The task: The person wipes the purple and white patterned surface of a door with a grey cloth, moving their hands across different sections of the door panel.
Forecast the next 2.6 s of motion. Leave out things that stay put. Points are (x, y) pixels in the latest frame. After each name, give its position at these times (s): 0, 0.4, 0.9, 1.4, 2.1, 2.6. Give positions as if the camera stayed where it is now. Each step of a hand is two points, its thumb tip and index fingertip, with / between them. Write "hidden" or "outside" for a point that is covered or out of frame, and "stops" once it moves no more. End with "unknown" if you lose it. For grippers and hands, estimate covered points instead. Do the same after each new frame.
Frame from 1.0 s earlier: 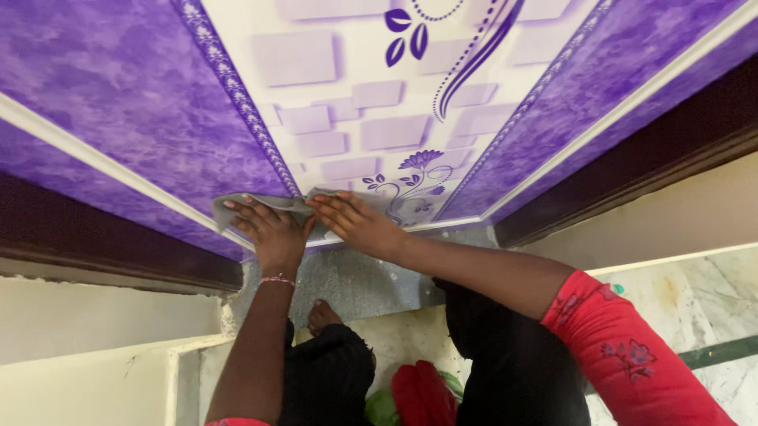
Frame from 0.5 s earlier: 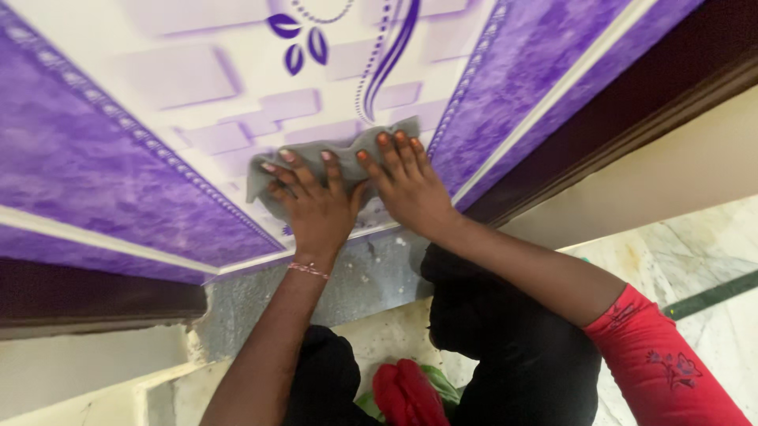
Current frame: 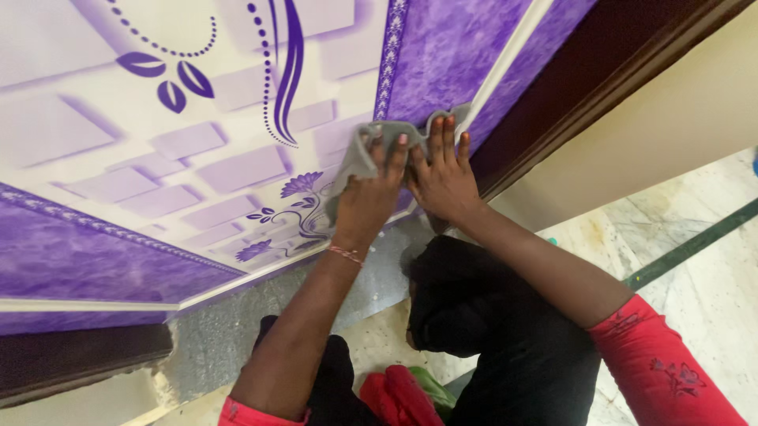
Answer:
grey cloth: (391, 144) (395, 167) (322, 182) (116, 243) (143, 271) (223, 225)
left hand: (388, 176)/(393, 140) (398, 178)/(412, 149) (321, 193)/(319, 183) (172, 259)/(112, 229) (202, 266)/(121, 272) (265, 234)/(198, 224)
right hand: (406, 176)/(414, 136) (410, 189)/(419, 157) (341, 211)/(346, 177) (188, 248)/(137, 236) (215, 266)/(165, 264) (284, 248)/(244, 224)

